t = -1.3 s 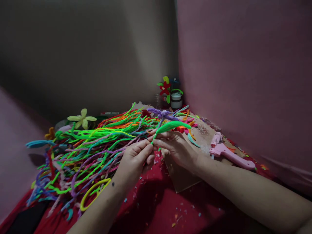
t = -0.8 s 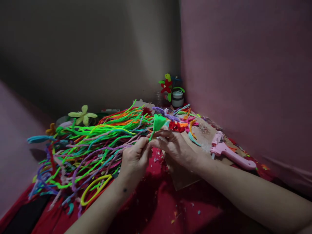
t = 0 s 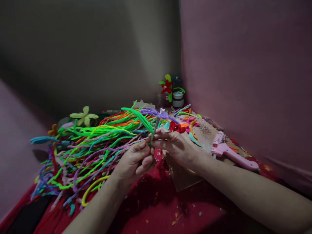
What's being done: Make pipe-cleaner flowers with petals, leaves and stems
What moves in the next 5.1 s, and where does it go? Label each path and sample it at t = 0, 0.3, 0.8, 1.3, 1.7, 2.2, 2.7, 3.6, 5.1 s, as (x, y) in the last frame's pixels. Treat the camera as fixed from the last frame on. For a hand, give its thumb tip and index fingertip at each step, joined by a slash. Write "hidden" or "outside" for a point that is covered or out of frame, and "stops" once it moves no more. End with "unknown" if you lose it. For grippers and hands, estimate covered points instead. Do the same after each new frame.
purple pipe-cleaner flower with green leaf and stem: (156, 125) (156, 125) (156, 130) (156, 128) (149, 138) (142, 147) (161, 123) (157, 124) (158, 125)
left hand: (152, 147)/(153, 151) (153, 146)/(156, 150) (155, 151)/(156, 148) (154, 148)/(153, 142) (148, 147)/(150, 146) (146, 148)/(139, 154) (157, 148)/(154, 139) (153, 145)/(151, 154) (153, 146)/(153, 154)
right hand: (152, 145)/(153, 144) (153, 142)/(151, 147) (149, 145)/(151, 142) (151, 142)/(155, 148) (151, 149)/(150, 155) (150, 153)/(143, 153) (157, 139)/(155, 136) (154, 142)/(151, 144) (153, 145)/(159, 154)

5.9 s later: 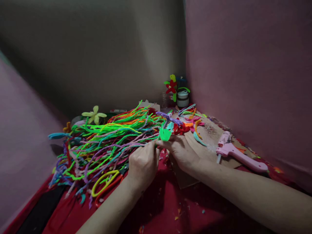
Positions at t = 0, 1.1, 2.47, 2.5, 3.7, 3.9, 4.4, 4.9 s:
purple pipe-cleaner flower with green leaf and stem: (165, 127) (160, 124) (161, 127) (161, 127) (165, 126) (162, 125) stops
left hand: (158, 148)/(157, 149) (155, 141)/(156, 150) (157, 145)/(159, 146) (158, 144)/(159, 147) (157, 146)/(159, 153) (158, 143)/(156, 154) (155, 146)/(156, 154) (159, 144)/(161, 153)
right hand: (158, 139)/(157, 143) (156, 141)/(153, 143) (155, 142)/(150, 142) (155, 142)/(150, 141) (156, 142)/(157, 145) (155, 144)/(155, 145) (157, 145)/(155, 141) (158, 143)/(158, 140)

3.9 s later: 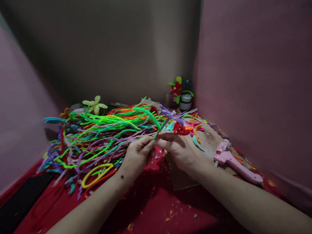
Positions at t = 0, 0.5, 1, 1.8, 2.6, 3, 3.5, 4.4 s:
left hand: (158, 142)/(155, 152) (155, 144)/(156, 152) (160, 142)/(161, 152) (134, 126)/(137, 133) (156, 145)/(157, 148) (158, 142)/(156, 151) (159, 147)/(158, 148) (156, 142)/(156, 150)
right hand: (156, 141)/(156, 143) (158, 143)/(157, 138) (159, 141)/(159, 138) (161, 139)/(162, 137) (158, 140)/(159, 140) (158, 142)/(154, 140) (158, 141)/(159, 139) (157, 142)/(157, 139)

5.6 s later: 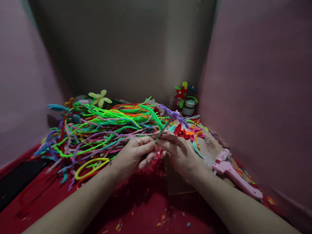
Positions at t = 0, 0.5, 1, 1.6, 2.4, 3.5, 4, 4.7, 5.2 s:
purple pipe-cleaner flower with green leaf and stem: (167, 124) (171, 121) (170, 125) (174, 121) (170, 123) (169, 124) (169, 123) (167, 124) (167, 122)
left hand: (157, 142)/(154, 153) (144, 129)/(146, 142) (143, 131)/(144, 142) (151, 137)/(151, 137) (154, 141)/(156, 146) (152, 147)/(154, 150) (157, 144)/(155, 154) (151, 146)/(155, 151) (156, 141)/(151, 154)
right hand: (158, 140)/(152, 138) (161, 136)/(157, 138) (161, 138)/(161, 137) (164, 135)/(163, 135) (158, 139)/(153, 134) (157, 140)/(154, 141) (157, 144)/(152, 139) (157, 142)/(151, 141) (157, 141)/(153, 134)

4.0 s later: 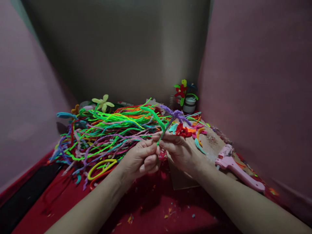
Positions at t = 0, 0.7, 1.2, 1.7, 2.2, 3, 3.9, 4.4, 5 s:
left hand: (159, 144)/(158, 153) (154, 146)/(158, 150) (158, 142)/(155, 153) (159, 145)/(160, 144) (156, 146)/(159, 150) (158, 149)/(161, 148) (159, 148)/(161, 153) (161, 144)/(160, 153) (159, 148)/(160, 150)

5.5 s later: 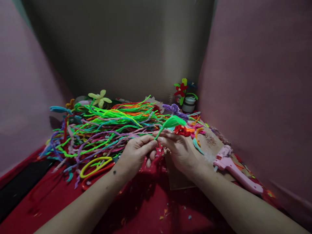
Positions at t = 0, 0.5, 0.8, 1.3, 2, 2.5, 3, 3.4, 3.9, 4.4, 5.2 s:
left hand: (158, 142)/(158, 151) (158, 142)/(157, 149) (156, 141)/(156, 150) (159, 142)/(154, 154) (155, 145)/(155, 146) (156, 145)/(158, 145) (157, 143)/(158, 148) (155, 140)/(157, 145) (157, 145)/(159, 148) (152, 145)/(155, 152) (157, 143)/(156, 151)
right hand: (160, 138)/(155, 140) (158, 138)/(153, 137) (158, 140)/(156, 142) (158, 139)/(158, 141) (159, 140)/(157, 143) (158, 140)/(156, 141) (157, 138)/(151, 142) (155, 143)/(154, 146) (159, 139)/(160, 143) (157, 144)/(158, 146) (157, 141)/(151, 138)

